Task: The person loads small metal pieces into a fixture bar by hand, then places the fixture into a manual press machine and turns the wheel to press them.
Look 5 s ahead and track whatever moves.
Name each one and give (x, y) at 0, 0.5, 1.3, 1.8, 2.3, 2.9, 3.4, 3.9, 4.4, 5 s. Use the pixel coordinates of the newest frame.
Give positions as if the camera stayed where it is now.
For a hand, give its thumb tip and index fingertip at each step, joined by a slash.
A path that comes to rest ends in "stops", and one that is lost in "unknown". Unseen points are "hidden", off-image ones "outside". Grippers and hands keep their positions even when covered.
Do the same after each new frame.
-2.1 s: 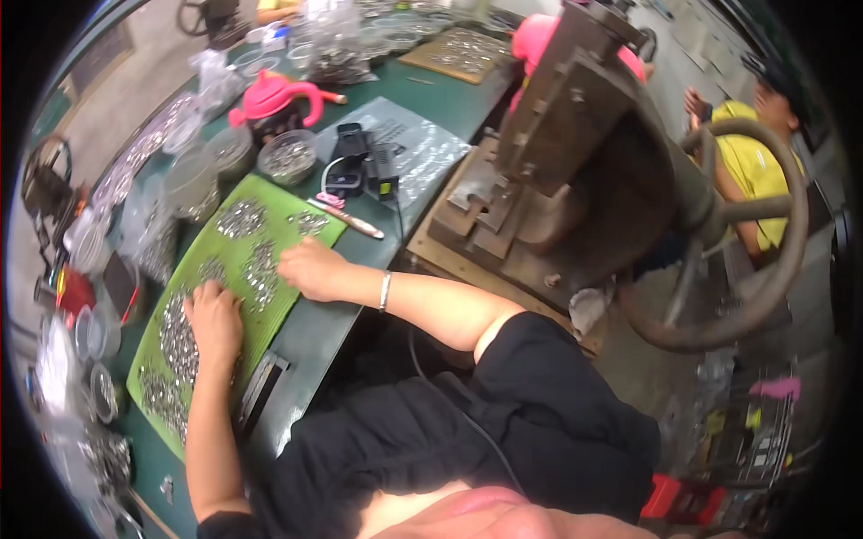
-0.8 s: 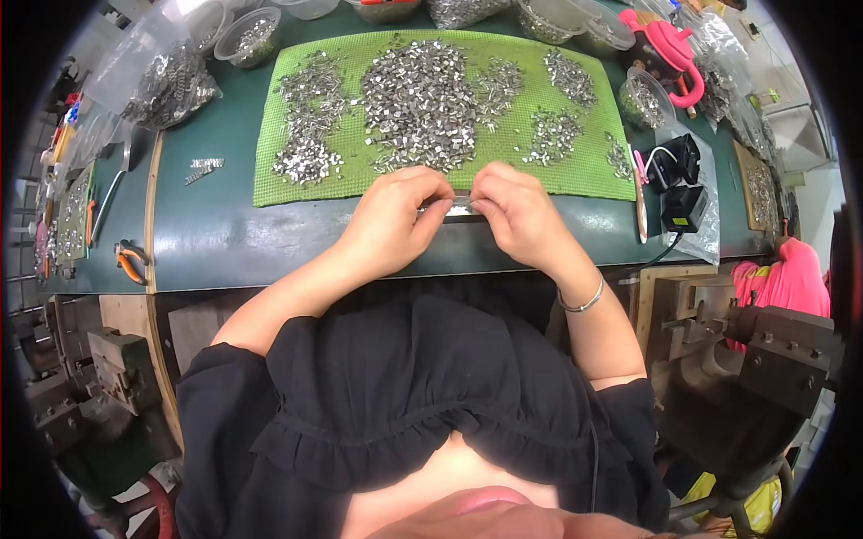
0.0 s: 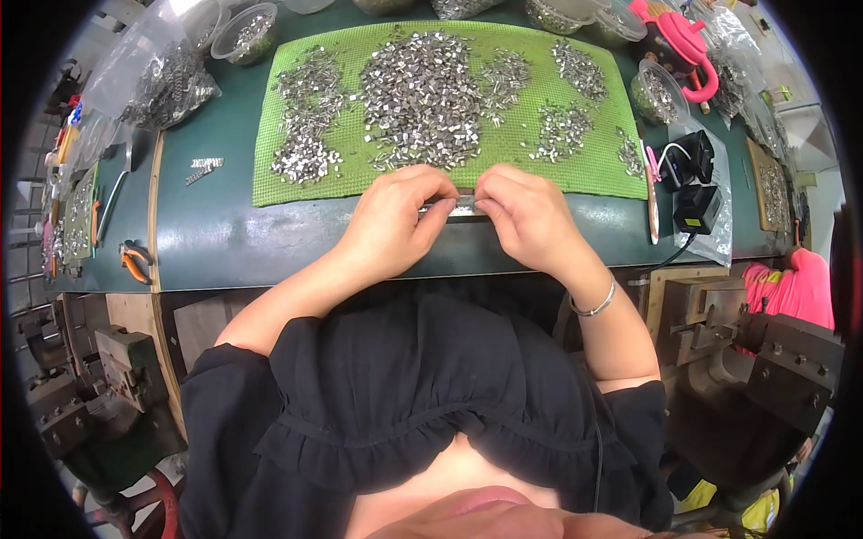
left hand: (445, 204)/(446, 198) (453, 205)/(454, 199) (448, 216)/(458, 206) (451, 217)/(457, 208) (455, 227)/(466, 208) (479, 115)/(481, 113) (480, 100)/(480, 98) (467, 108)/(468, 104) (476, 159)/(475, 152) (476, 152)/(477, 149)
right hand: (485, 203)/(487, 199) (481, 232)/(479, 213) (589, 103)/(592, 84) (580, 82)/(582, 81) (555, 123)/(560, 115) (566, 167)/(573, 173) (571, 176)/(574, 179) (570, 175)/(573, 178) (572, 177)/(574, 180) (490, 210)/(492, 209)

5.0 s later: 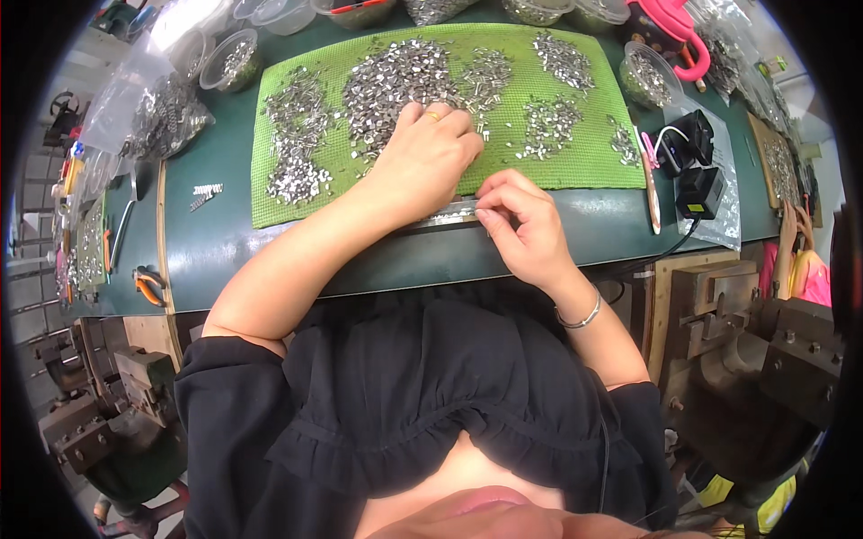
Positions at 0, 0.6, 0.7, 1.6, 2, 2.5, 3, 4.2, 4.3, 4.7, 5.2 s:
metal fixture bar: (442, 217) (453, 215) (456, 215) (401, 220) stops
left hand: (463, 156)/(465, 153) (447, 210)/(448, 204) (443, 212)/(446, 208) (332, 168)/(339, 143) (364, 178)/(360, 166) (345, 200)/(347, 187) (391, 223)/(389, 219) (385, 226)/(386, 214) (384, 227)/(383, 218) (378, 225)/(378, 219) (381, 233)/(382, 224)
right hand: (481, 214)/(483, 213) (478, 215)/(481, 211) (478, 215)/(480, 209) (447, 196)/(442, 185) (381, 160)/(386, 163) (372, 155)/(377, 158) (369, 156)/(378, 164) (370, 170)/(380, 171) (369, 167)/(381, 170) (452, 144)/(457, 140) (510, 176)/(516, 179)

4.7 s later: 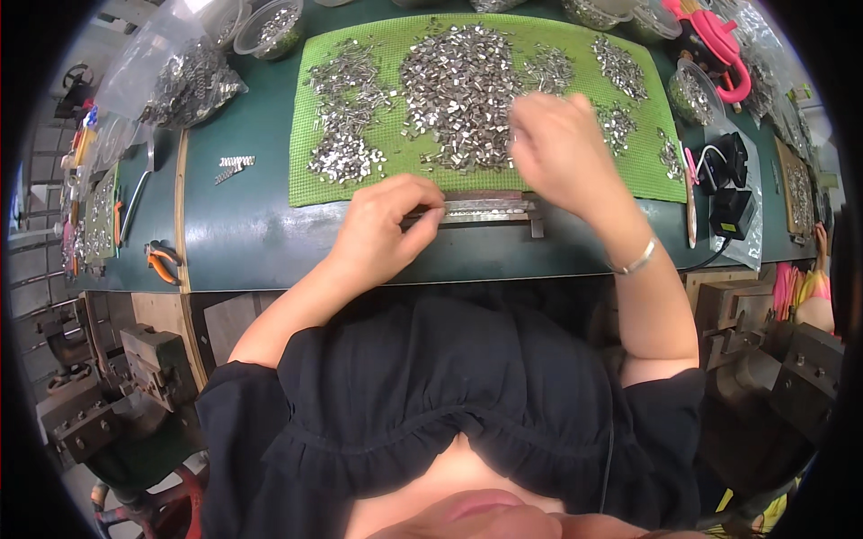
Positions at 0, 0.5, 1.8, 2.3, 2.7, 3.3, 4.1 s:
left hand: (434, 213)/(435, 207) (435, 221)/(439, 212) (224, 12)/(221, 12) (400, 170)/(404, 157) (406, 165)/(406, 158) (401, 181)/(406, 171) (454, 210)/(458, 203)
right hand: (520, 138)/(525, 135) (567, 177)/(572, 180) (526, 207)/(527, 202) (501, 209)/(499, 202) (498, 201)/(494, 198) (495, 232)/(495, 215) (660, 173)/(613, 167)

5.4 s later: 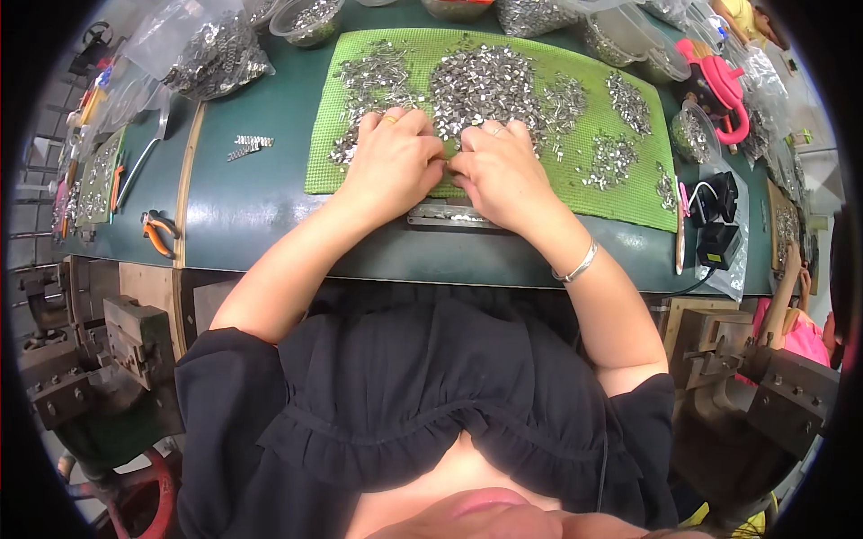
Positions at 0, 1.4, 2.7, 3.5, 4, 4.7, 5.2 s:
metal fixture bar: (458, 217) (458, 217) (458, 217) (458, 217) (458, 217) (458, 217) (494, 222)
left hand: (435, 168)/(435, 161) (460, 219)/(467, 214) (451, 199)/(457, 192) (466, 223)/(472, 216) (445, 169)/(456, 163) (437, 171)/(445, 163) (476, 218)/(479, 210)
right hand: (458, 177)/(455, 170) (569, 203)/(566, 196) (488, 220)/(492, 213) (560, 200)/(561, 198) (537, 196)/(540, 197) (496, 231)/(502, 229) (509, 249)/(518, 199)

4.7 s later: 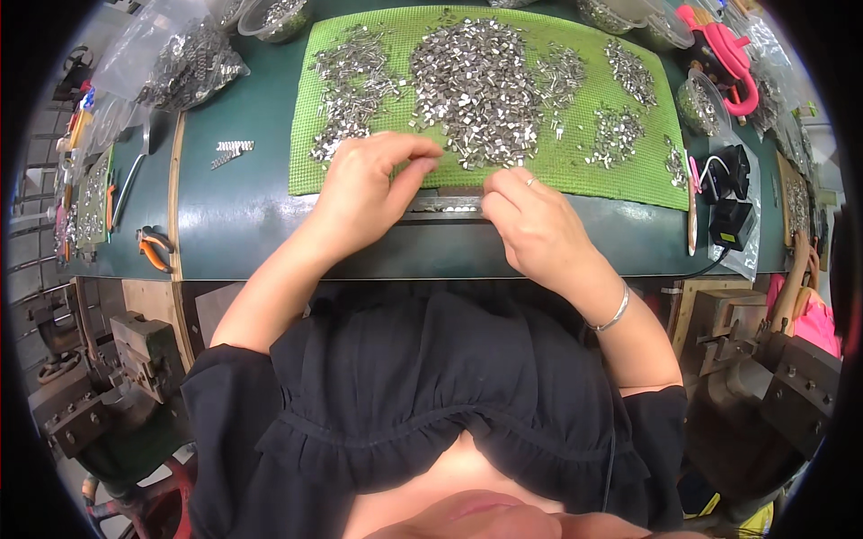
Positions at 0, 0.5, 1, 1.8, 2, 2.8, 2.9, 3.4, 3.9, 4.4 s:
metal fixture bar: (449, 206) (495, 211) (485, 205) (719, 345) (718, 344) (727, 327) (725, 327) (724, 334) (725, 319) (728, 320)
dark iron press handwheel: hidden hidden hidden (725, 524) (725, 524) (723, 526) (724, 525) (708, 531) (714, 520) (709, 522)
left hand: (424, 160)/(432, 151) (471, 207)/(474, 198) (423, 222)/(423, 164) (723, 303)/(737, 289) (730, 313)/(746, 297) (696, 339)/(733, 314) (702, 334)/(732, 316) (707, 346)/(732, 325) (709, 339)/(741, 294) (710, 345)/(742, 296)
right hand: (494, 220)/(500, 218) (509, 239)/(516, 185) (536, 236)/(551, 178) (684, 383)/(704, 381) (682, 371)/(693, 377) outside outside unknown

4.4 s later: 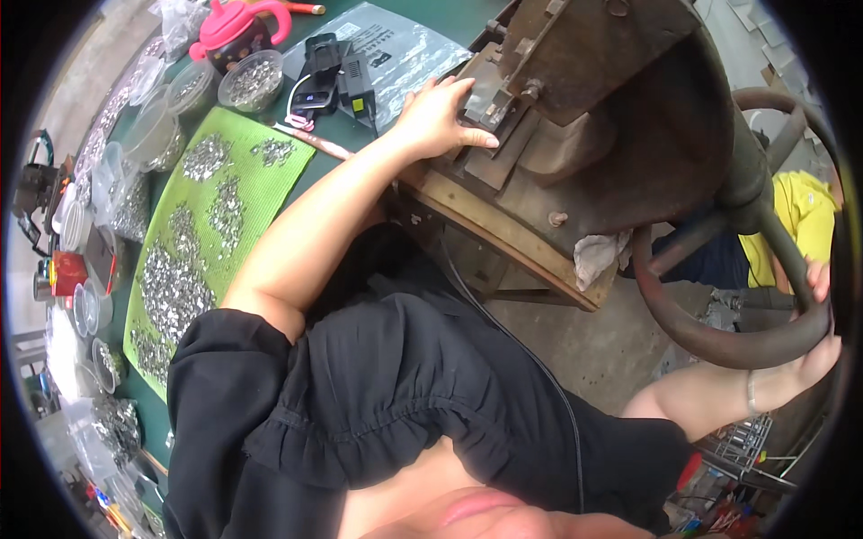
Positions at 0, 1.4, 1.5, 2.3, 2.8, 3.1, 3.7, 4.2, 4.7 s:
metal fixture bar: (489, 108) (249, 328) (248, 316) (246, 330) (249, 328) (235, 357) stops
sliding metal fixture insert: hidden hidden hidden (192, 419) (184, 429) (184, 429) (184, 429) (198, 423) (212, 412)
short silver link band: hidden hidden hidden hidden hidden (180, 426) (177, 449) stops
left hand: (494, 149)/(470, 81) (237, 356)/(220, 357) (232, 341)/(217, 338) (221, 408)/(189, 401) (221, 353)/(216, 359) (171, 436)/(171, 444) (203, 364)/(165, 350) (238, 376)/(201, 369) (180, 362)/(177, 359)
right hand: (835, 298)/(827, 260) (268, 320)/(242, 308) (262, 303)/(231, 290) (267, 297)/(227, 281) (263, 314)/(228, 291) (230, 329)/(211, 324) (206, 352)/(204, 354) (203, 350)/(201, 349) (216, 338)/(219, 341)

